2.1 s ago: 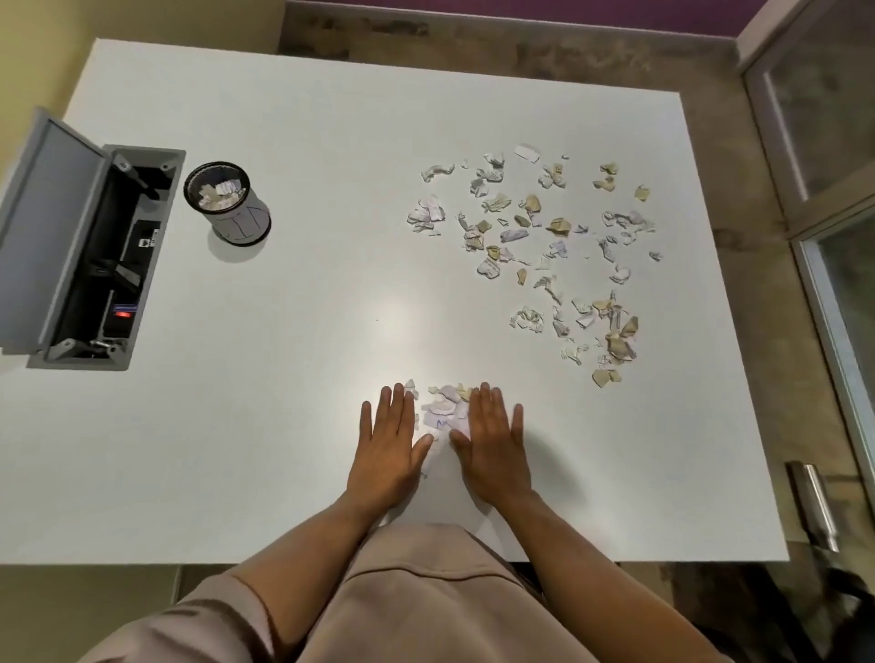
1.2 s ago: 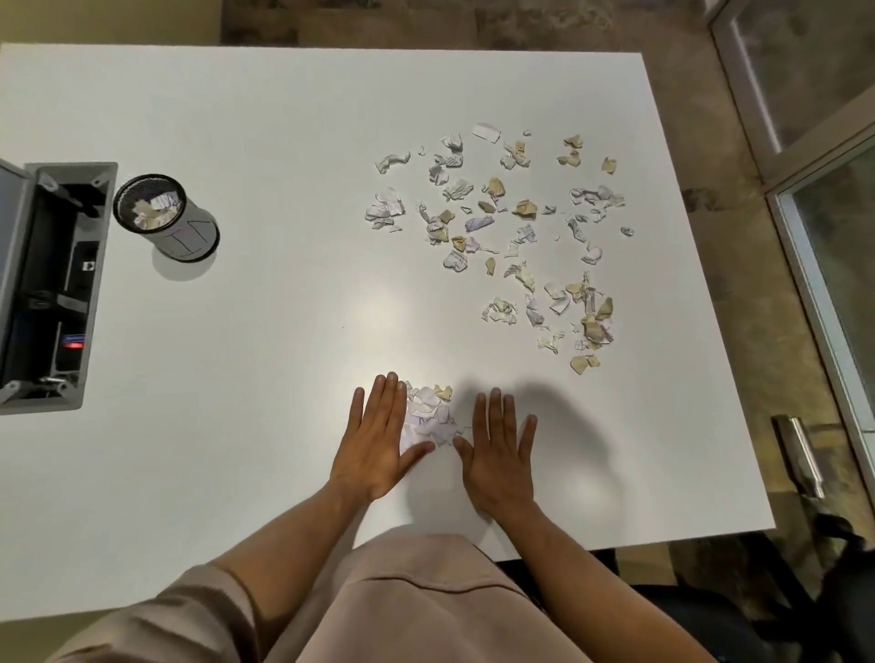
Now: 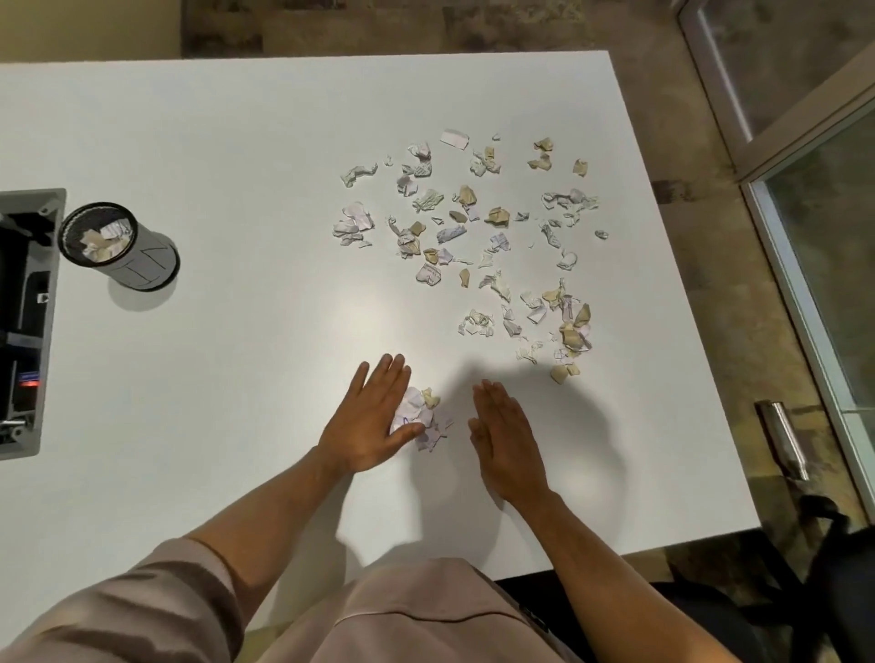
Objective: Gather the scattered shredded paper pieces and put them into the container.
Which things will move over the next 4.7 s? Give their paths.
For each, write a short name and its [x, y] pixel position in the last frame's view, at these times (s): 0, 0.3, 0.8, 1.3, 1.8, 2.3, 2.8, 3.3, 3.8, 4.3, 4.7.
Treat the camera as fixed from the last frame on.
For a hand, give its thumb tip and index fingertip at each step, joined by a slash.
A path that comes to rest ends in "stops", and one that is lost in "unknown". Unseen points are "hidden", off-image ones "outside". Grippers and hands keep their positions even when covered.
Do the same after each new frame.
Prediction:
bunch of shredded paper pieces: [417, 416] [417, 418] [417, 418] [417, 418] [415, 417] [423, 410] [417, 392] [394, 402] [367, 413] [245, 376] [131, 299]
bunch of shredded paper pieces: [561, 317] [561, 317] [540, 309] [511, 312] [461, 386] [468, 378] [453, 396] [456, 402] [455, 380] [334, 338] [213, 281]
left hand: [419, 421]/[405, 367] [402, 406]/[386, 371] [411, 413]/[388, 370] [412, 412]/[387, 367] [416, 416]/[389, 367] [458, 424]/[411, 377] [419, 426]/[426, 419] [405, 426]/[414, 432] [361, 400]/[369, 391] [251, 363]/[243, 351] [132, 284]/[120, 269]
right hand: [475, 418]/[479, 384] [561, 364]/[580, 344] [524, 354]/[535, 325] [509, 316]/[526, 287] [474, 387]/[470, 359] [489, 391]/[515, 357] [479, 414]/[455, 389] [481, 424]/[471, 413] [448, 380]/[447, 369] [318, 338]/[320, 322] [188, 278]/[188, 261]

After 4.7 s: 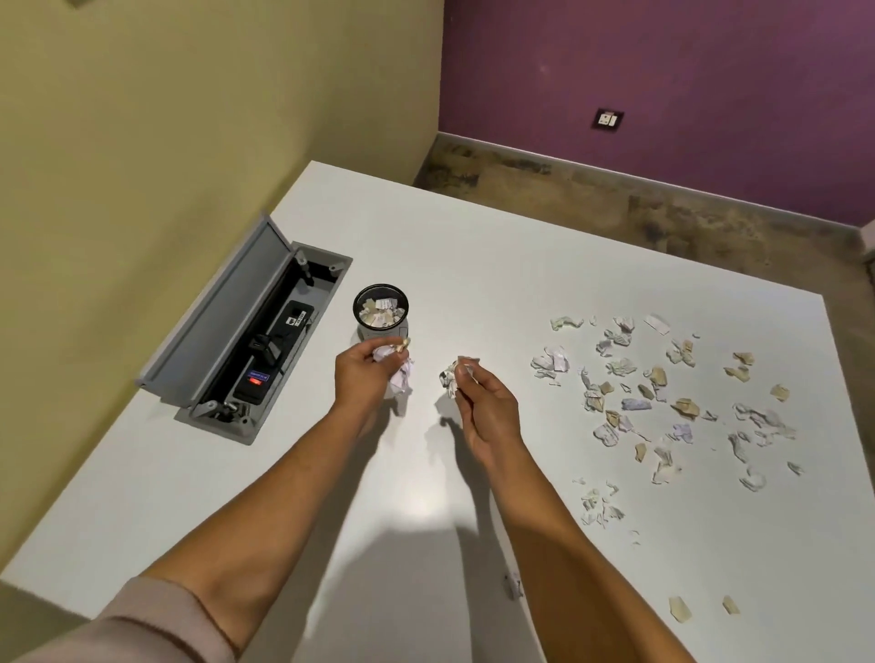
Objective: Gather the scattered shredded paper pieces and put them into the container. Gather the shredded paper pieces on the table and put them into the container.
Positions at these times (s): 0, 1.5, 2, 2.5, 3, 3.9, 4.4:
bunch of shredded paper pieces: [396, 369] [373, 304] [373, 304] hidden hidden hidden hidden
bunch of shredded paper pieces: [454, 377] [416, 342] [388, 301] [365, 310] [368, 310] [375, 310] [379, 310]
left hand: [405, 359]/[401, 345] [373, 392]/[366, 383] [393, 432]/[378, 397] stops
right hand: [455, 375]/[459, 362] [418, 330]/[421, 324] [382, 299]/[378, 293] [378, 309]/[376, 309] [379, 292]/[368, 297] [376, 320]/[381, 327] [387, 307]/[375, 304]

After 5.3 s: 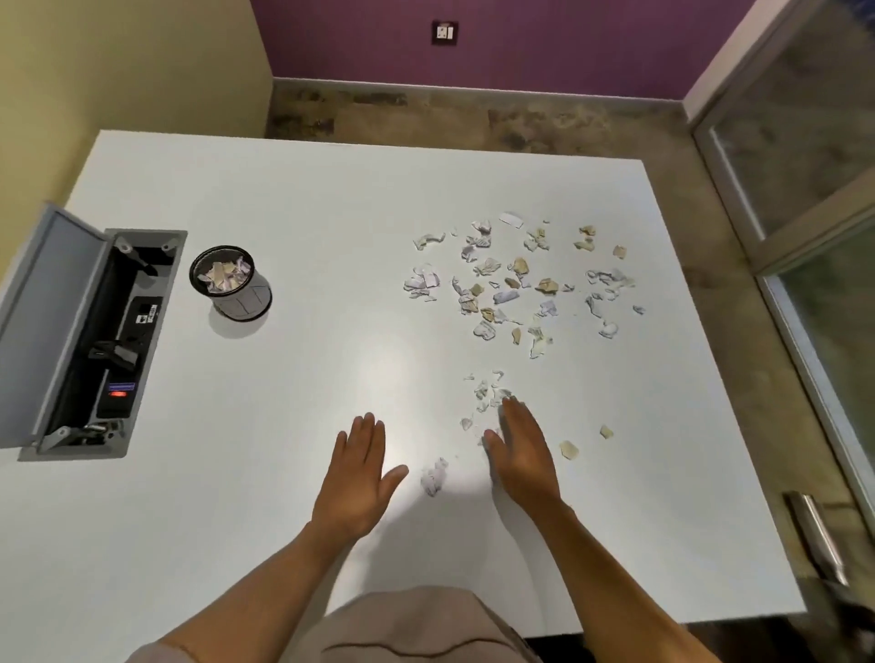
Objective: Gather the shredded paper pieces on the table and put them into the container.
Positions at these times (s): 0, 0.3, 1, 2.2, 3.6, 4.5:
bunch of shredded paper pieces: [481, 403] [481, 403] [517, 431] [509, 439] [510, 422] [521, 442]
left hand: [400, 466]/[376, 425] [444, 505]/[418, 459] [498, 431]/[474, 391] [496, 323]/[487, 300] [513, 379]/[518, 366] [529, 497]/[517, 411]
right hand: [491, 430]/[505, 401] [551, 488]/[579, 457] [583, 446]/[602, 423] [542, 325]/[552, 305] [533, 390]/[523, 365] [529, 458]/[540, 406]

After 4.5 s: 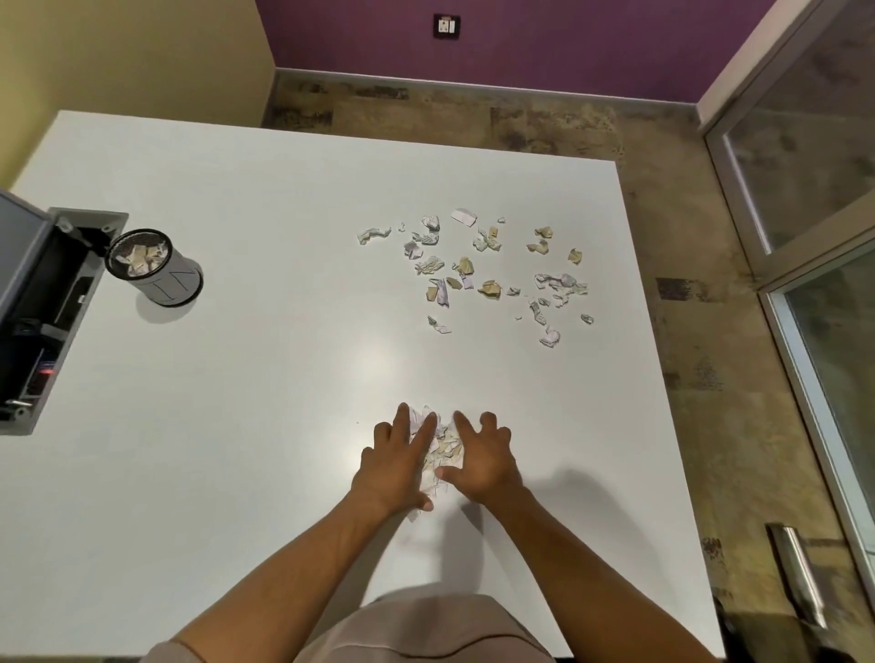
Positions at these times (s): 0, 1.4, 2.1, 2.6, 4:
bunch of shredded paper pieces: [432, 448] [352, 433] [179, 342] [110, 242] [129, 252]
bunch of shredded paper pieces: [450, 448] [426, 436] [260, 345] [202, 289] [207, 294]
left hand: [432, 507]/[432, 416] [337, 443]/[355, 434] [183, 360]/[192, 344] [110, 262]/[115, 243] [131, 244]/[139, 234]
right hand: [437, 466]/[460, 412] [429, 434]/[426, 431] [260, 351]/[258, 341] [203, 294]/[198, 283] [206, 296]/[201, 286]

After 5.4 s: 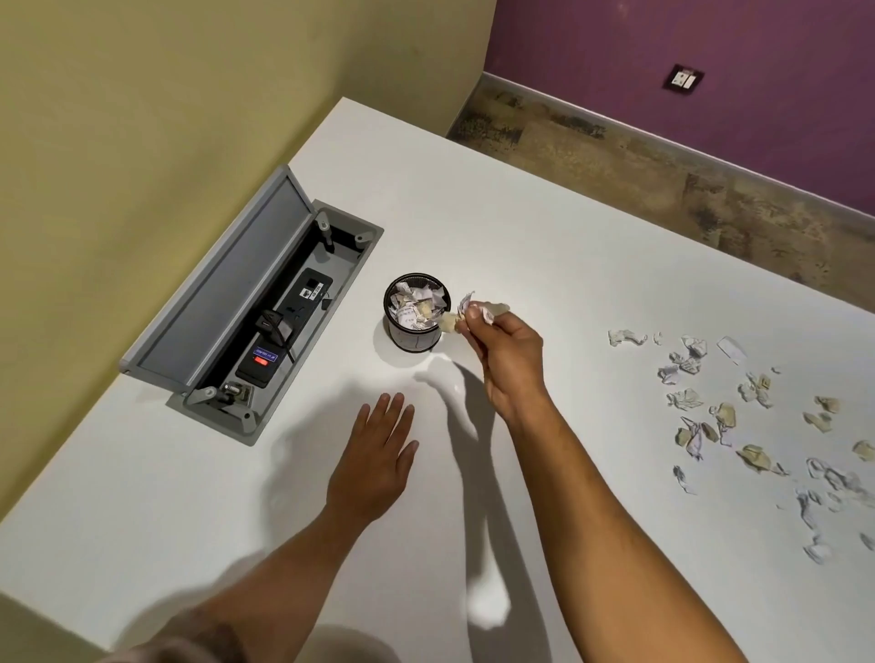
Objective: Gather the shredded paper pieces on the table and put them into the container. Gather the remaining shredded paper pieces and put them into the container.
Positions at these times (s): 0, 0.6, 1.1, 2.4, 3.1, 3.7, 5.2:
bunch of shredded paper pieces: [469, 314] [412, 303] [405, 307] [398, 306] [416, 305] stops
left hand: [413, 442]/[409, 405] [415, 444]/[408, 407] [414, 445]/[408, 408] [414, 446]/[406, 406] [406, 445]/[400, 417] [533, 640]/[524, 568] [663, 660]/[678, 624]
right hand: [468, 312]/[469, 307] [427, 309]/[413, 301] [425, 312]/[410, 302] [406, 309]/[405, 298] [538, 437]/[534, 416] outside/[692, 644] outside/[698, 642]

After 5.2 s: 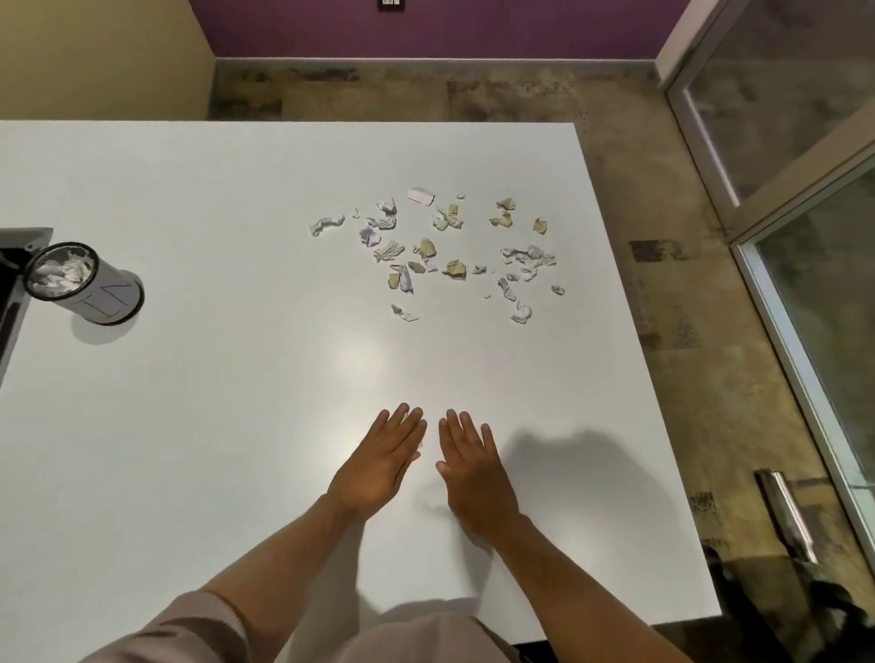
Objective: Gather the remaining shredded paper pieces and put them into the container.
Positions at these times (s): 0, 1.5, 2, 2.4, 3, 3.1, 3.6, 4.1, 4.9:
loose white and tan paper scraps: [444, 254] [441, 257] [439, 263] [445, 270] [450, 281] [451, 282] [451, 287] [439, 300] [442, 342]
left hand: [414, 450]/[424, 420] [387, 244]/[381, 234] [408, 243]/[406, 236] [396, 235]/[394, 225] [435, 217]/[425, 194] [433, 218]/[431, 195] [463, 230]/[460, 194] [451, 272]/[457, 252] [440, 329]/[438, 296]
right hand: [445, 459]/[445, 425] [522, 262]/[536, 249] [487, 265]/[491, 249] [508, 242]/[519, 232] [494, 213]/[501, 204] [497, 209]/[500, 203] [467, 211]/[464, 197] [468, 265]/[458, 251] [469, 309]/[469, 287]

